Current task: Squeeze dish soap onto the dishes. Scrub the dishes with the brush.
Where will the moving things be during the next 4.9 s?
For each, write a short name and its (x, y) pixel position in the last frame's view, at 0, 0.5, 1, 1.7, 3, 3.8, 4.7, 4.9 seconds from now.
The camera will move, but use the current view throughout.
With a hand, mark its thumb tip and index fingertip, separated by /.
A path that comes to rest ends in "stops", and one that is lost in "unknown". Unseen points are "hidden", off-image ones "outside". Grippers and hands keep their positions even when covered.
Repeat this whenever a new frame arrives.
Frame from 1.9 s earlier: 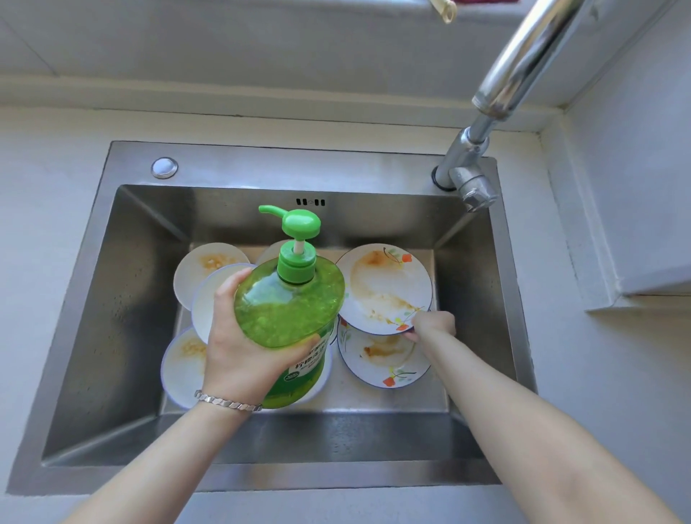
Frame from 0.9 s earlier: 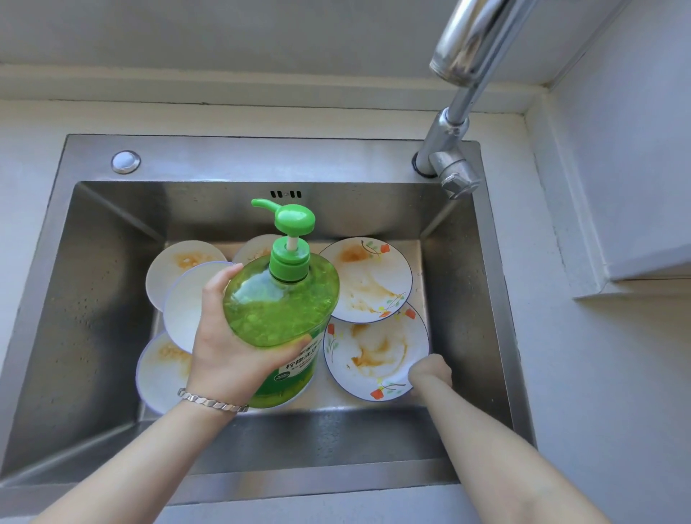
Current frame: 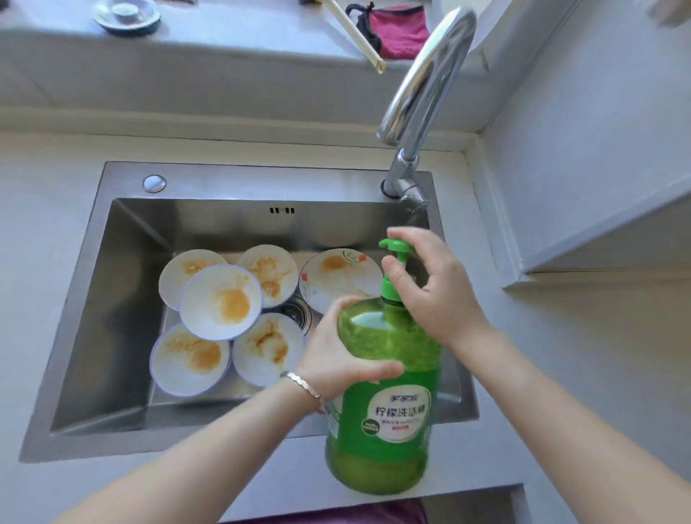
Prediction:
green dish soap pump bottle: (384, 384) (393, 422) (396, 424) (391, 404) (267, 123) stops
long-handled dish brush: (348, 26) (348, 26) (348, 26) (348, 26) (348, 26) outside (269, 264) (278, 316)
left hand: (403, 375)/(371, 301) (403, 393)/(379, 359) (409, 392)/(394, 362) (400, 386)/(380, 337) (186, 175)/(186, 175) (185, 162)/(183, 162) (224, 215)/(213, 187) (263, 292)/(259, 279)
right hand: (385, 259)/(385, 234) (407, 289)/(391, 286) (410, 298)/(402, 283) (393, 277)/(388, 261) (260, 36)/outside (360, 30)/(358, 22) (309, 304)/(289, 303) (319, 347)/(302, 336)

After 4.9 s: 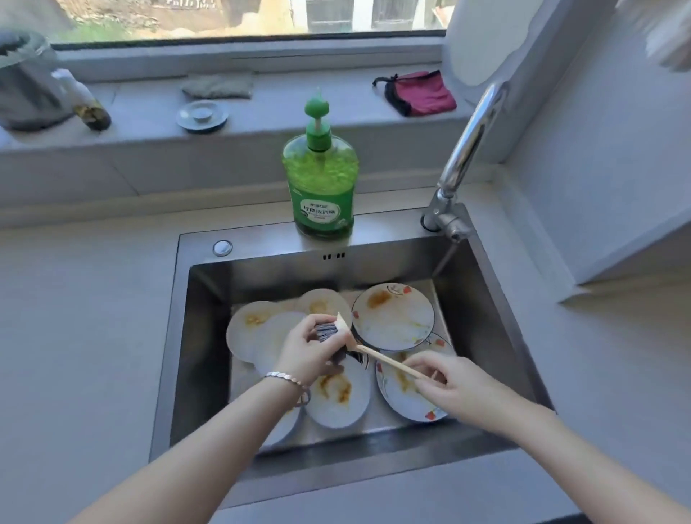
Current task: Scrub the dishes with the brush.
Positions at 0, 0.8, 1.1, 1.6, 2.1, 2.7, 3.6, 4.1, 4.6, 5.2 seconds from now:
long-handled dish brush: (376, 354) (456, 333) (470, 326) (418, 341) (397, 382) (401, 388) (418, 359) (375, 337) (383, 327) (410, 331)
white floral plate: (393, 317) (393, 317) (402, 324) (393, 346) (380, 354) (383, 363) (393, 384) (411, 379) (393, 379) (379, 368)
left hand: (352, 334)/(344, 323) (383, 348)/(372, 338) (381, 356)/(374, 334) (373, 399)/(359, 337) (359, 409)/(346, 337) (365, 422)/(348, 345) (362, 434)/(353, 353) (378, 428)/(369, 348) (362, 425)/(357, 351) (350, 413)/(334, 334)
right hand: (412, 379)/(394, 371) (455, 336)/(443, 319) (469, 328)/(456, 308) (426, 345)/(397, 325) (408, 388)/(373, 379) (414, 393)/(380, 378) (423, 360)/(396, 349) (386, 344)/(360, 321) (389, 338)/(366, 319) (421, 336)/(391, 320)

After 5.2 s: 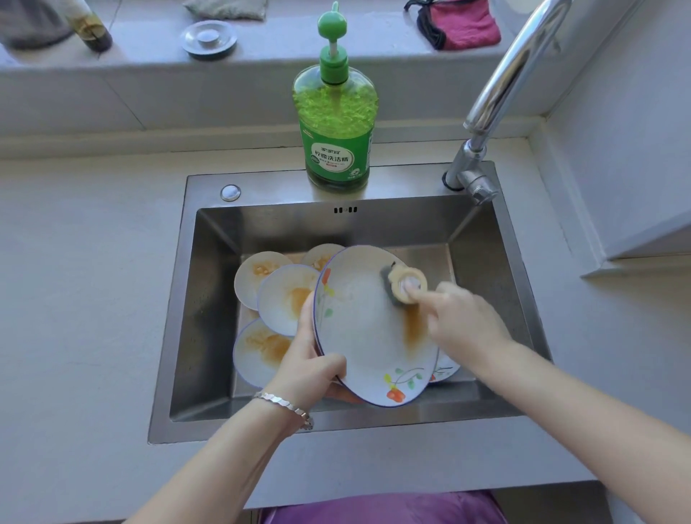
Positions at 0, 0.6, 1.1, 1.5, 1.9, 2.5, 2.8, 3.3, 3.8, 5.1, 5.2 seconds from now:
long-handled dish brush: (415, 292) (417, 339) (451, 334) (483, 318) (459, 275) (368, 329) (356, 321) (405, 280) (399, 342) (405, 359) (401, 357)
white floral plate: (377, 325) (347, 299) (357, 287) (390, 340) (391, 373) (382, 353) (396, 358) (370, 333) (353, 318) (344, 315) (350, 319)
left hand: (342, 366)/(333, 287) (324, 346)/(305, 277) (358, 345)/(320, 290) (330, 292)/(320, 270) (332, 318)/(335, 310) (328, 342)/(334, 300) (335, 356)/(352, 314) (326, 341)/(322, 287) (305, 322)/(309, 265) (302, 326)/(295, 277) (306, 331)/(299, 281)
right hand: (425, 297)/(396, 279) (420, 351)/(397, 330) (416, 306)/(435, 273) (452, 322)/(449, 258) (452, 284)/(455, 244) (383, 337)/(348, 302) (363, 335)/(329, 306) (413, 288)/(386, 261) (411, 351)/(374, 326) (413, 363)/(386, 347) (406, 362)/(380, 346)

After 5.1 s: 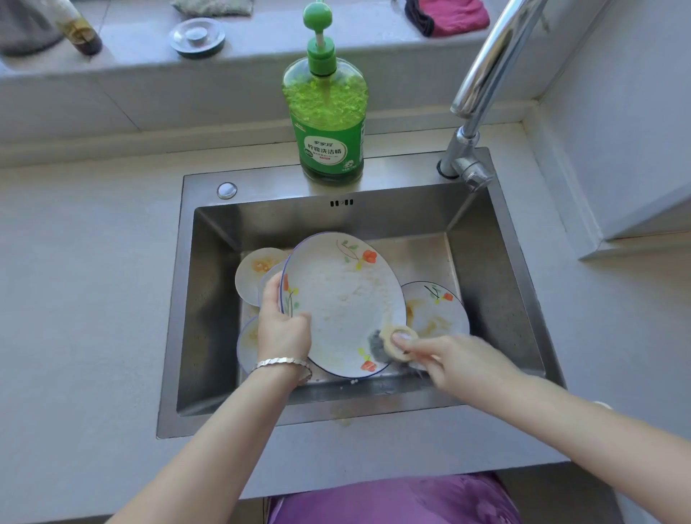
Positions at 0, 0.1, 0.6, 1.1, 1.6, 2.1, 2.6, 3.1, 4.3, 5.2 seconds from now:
long-handled dish brush: (404, 346) (400, 343) (460, 349) (459, 341) (434, 263) (375, 279) (390, 273) (424, 293) (464, 225) (421, 255)
white floral plate: (342, 305) (348, 309) (342, 304) (387, 311) (354, 309) (355, 333) (353, 314) (346, 300) (369, 295) (354, 303)
left hand: (301, 317)/(292, 269) (305, 321)/(297, 273) (305, 325)/(289, 291) (396, 370)/(386, 310) (358, 315)/(345, 293) (357, 329)/(354, 308) (348, 323)/(343, 303) (343, 314)/(328, 291) (372, 299)/(363, 287) (362, 312)/(353, 274)
right hand: (412, 349)/(385, 334) (405, 349)/(379, 334) (423, 305)/(436, 310) (429, 328)/(444, 317) (446, 270)/(443, 227) (393, 288)/(376, 251) (404, 286)/(392, 244) (426, 293)/(420, 265) (467, 236)/(463, 193) (427, 266)/(415, 238)

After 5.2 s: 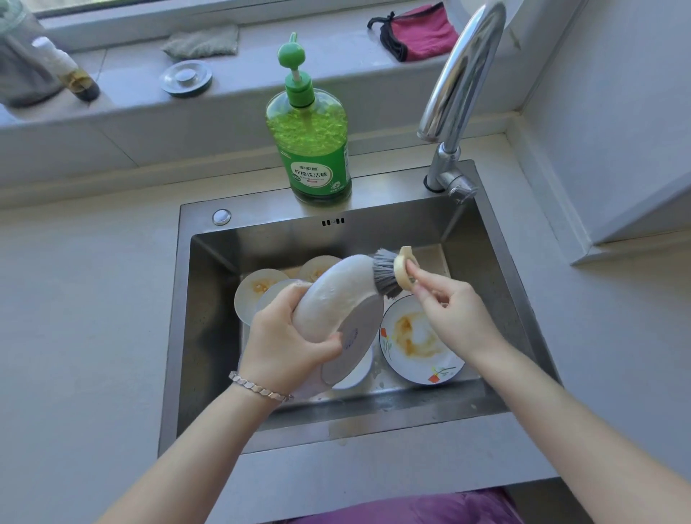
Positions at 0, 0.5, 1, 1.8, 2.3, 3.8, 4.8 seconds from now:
long-handled dish brush: (404, 272) (365, 287) (403, 289) (354, 334) (346, 317) (362, 346) (474, 308)
white floral plate: (337, 324) (336, 338) (330, 322) (309, 290) (316, 331) (309, 322) (404, 259)
left hand: (346, 332)/(333, 296) (330, 337)/(321, 273) (318, 317)/(296, 260) (309, 282)/(258, 235) (315, 310)/(277, 264) (305, 307)/(272, 262) (384, 288)/(389, 243)
right hand: (410, 282)/(397, 256) (381, 300)/(362, 274) (411, 296)/(399, 276) (364, 350)/(351, 318) (358, 331)/(340, 305) (371, 363)/(350, 339) (475, 321)/(480, 308)

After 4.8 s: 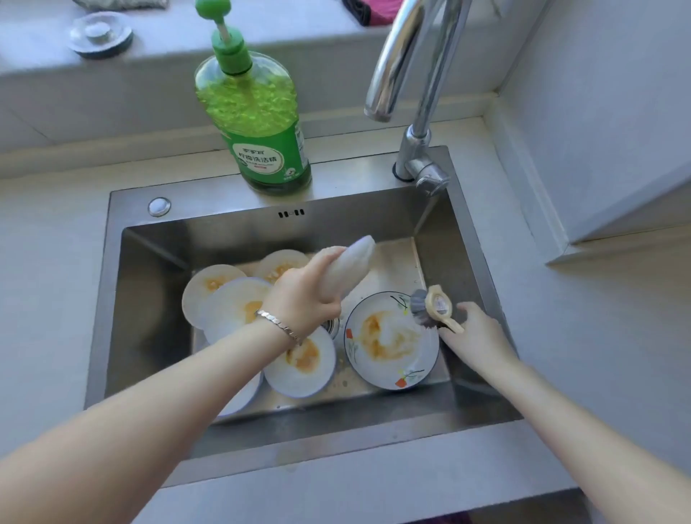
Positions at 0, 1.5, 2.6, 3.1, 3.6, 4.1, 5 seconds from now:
long-handled dish brush: (443, 311) (424, 307) (615, 291) (578, 286) (465, 320) (350, 331) (304, 330)
white floral plate: (345, 272) (286, 275) (379, 298) (370, 273) stops
white floral plate: (391, 340) (378, 332) (524, 303) (489, 298) (357, 343) (253, 360) (244, 382)
left hand: (340, 294)/(346, 241) (284, 298)/(311, 277) (364, 332)/(371, 338) (373, 308)/(369, 295) (291, 315)/(300, 304) (192, 330)/(204, 316) (175, 340)/(188, 316)
right hand: (444, 326)/(450, 311) (419, 314)/(419, 315) (568, 301)/(605, 296) (537, 296)/(568, 291) (424, 326)/(437, 333) (363, 350)/(331, 323) (329, 355)/(300, 332)

